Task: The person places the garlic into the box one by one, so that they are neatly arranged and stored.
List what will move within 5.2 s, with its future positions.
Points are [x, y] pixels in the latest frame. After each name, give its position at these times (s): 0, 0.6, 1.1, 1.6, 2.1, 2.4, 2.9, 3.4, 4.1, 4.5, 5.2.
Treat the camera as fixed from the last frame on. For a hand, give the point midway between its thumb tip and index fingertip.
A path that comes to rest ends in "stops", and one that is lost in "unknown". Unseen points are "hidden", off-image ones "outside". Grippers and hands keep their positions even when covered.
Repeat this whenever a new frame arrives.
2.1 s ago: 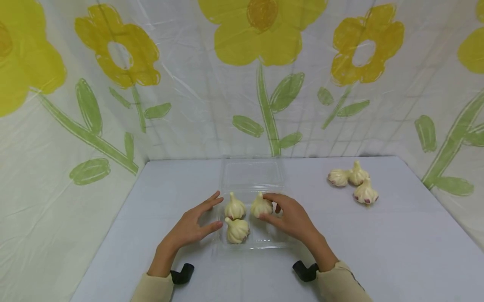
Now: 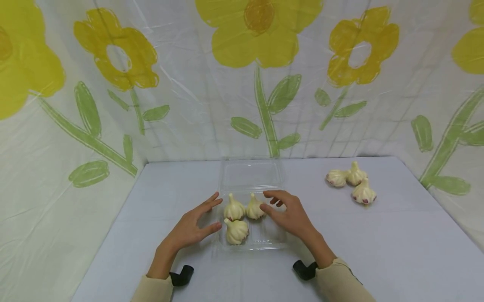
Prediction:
white garlic bulb: [364, 194] [364, 194] [364, 194] [364, 194] [364, 193] [361, 193] [358, 192] [346, 187] [326, 187] [316, 188] [293, 193]
right hand: [258, 201] [293, 186] [337, 181] [363, 187] [362, 191] [359, 192] [356, 191] [344, 187] [325, 187] [314, 188] [292, 194]

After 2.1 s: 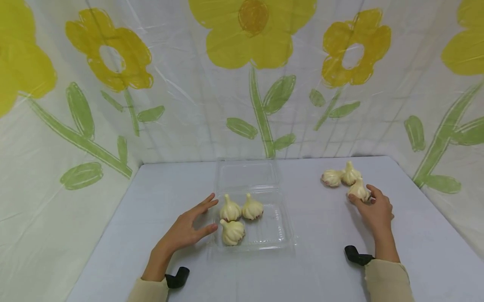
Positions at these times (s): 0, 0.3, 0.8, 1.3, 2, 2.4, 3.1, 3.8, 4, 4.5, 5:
white garlic bulb: [358, 192] [355, 192] [352, 191] [340, 187] [320, 187] [311, 187] [288, 193] [267, 211] [262, 216] [258, 224] [255, 228]
right hand: [357, 190] [354, 192] [351, 191] [339, 187] [320, 187] [309, 188] [287, 194] [265, 213] [260, 219] [256, 227] [253, 229]

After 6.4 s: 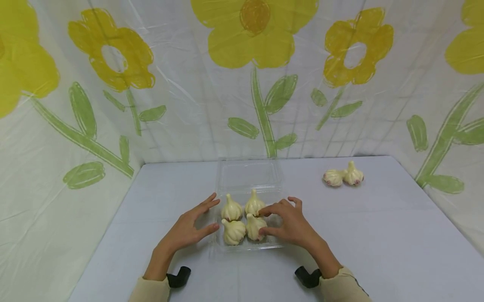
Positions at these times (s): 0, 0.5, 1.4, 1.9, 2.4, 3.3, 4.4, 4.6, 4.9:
right hand: [256, 224] [262, 212] [307, 187] [320, 189] [328, 189] [336, 181] [328, 179] [326, 180] [323, 181]

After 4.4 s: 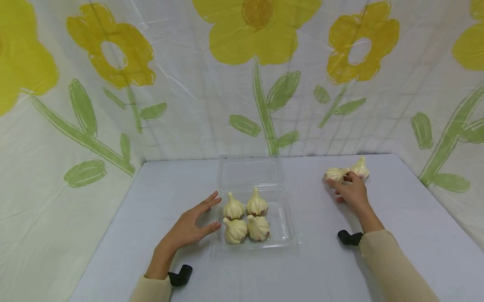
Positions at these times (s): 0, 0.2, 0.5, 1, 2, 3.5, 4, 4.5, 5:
white garlic bulb: [335, 174] [333, 176] [329, 177] [323, 178] [306, 181] [277, 200] [276, 204] stops
right hand: [330, 177] [328, 179] [325, 179] [319, 178] [302, 182] [275, 203] [273, 206] [273, 209] [274, 204]

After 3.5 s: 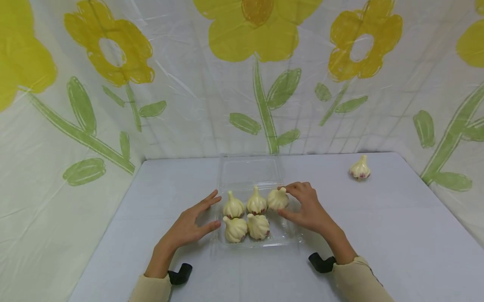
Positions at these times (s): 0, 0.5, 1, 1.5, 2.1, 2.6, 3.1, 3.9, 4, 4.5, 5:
right hand: [275, 202] [274, 204] [273, 207] [274, 203] [276, 200] [278, 197] [291, 186] [328, 184] [330, 184] [342, 184] [356, 181]

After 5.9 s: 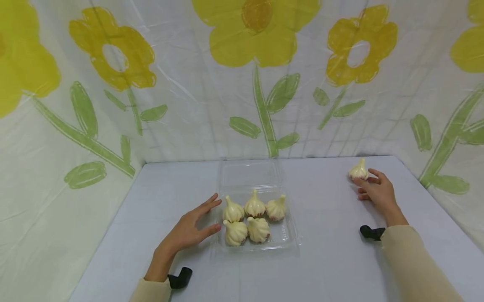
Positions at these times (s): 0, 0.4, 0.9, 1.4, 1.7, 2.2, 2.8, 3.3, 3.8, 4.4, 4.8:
white garlic bulb: [358, 171] [359, 171] [358, 172] [357, 173] [349, 176] [335, 179] [321, 182] [312, 185] [303, 189] [284, 211] [280, 223]
right hand: [360, 173] [357, 172] [357, 173] [356, 175] [350, 179] [335, 183] [321, 186] [312, 188] [305, 194] [287, 214] [281, 225]

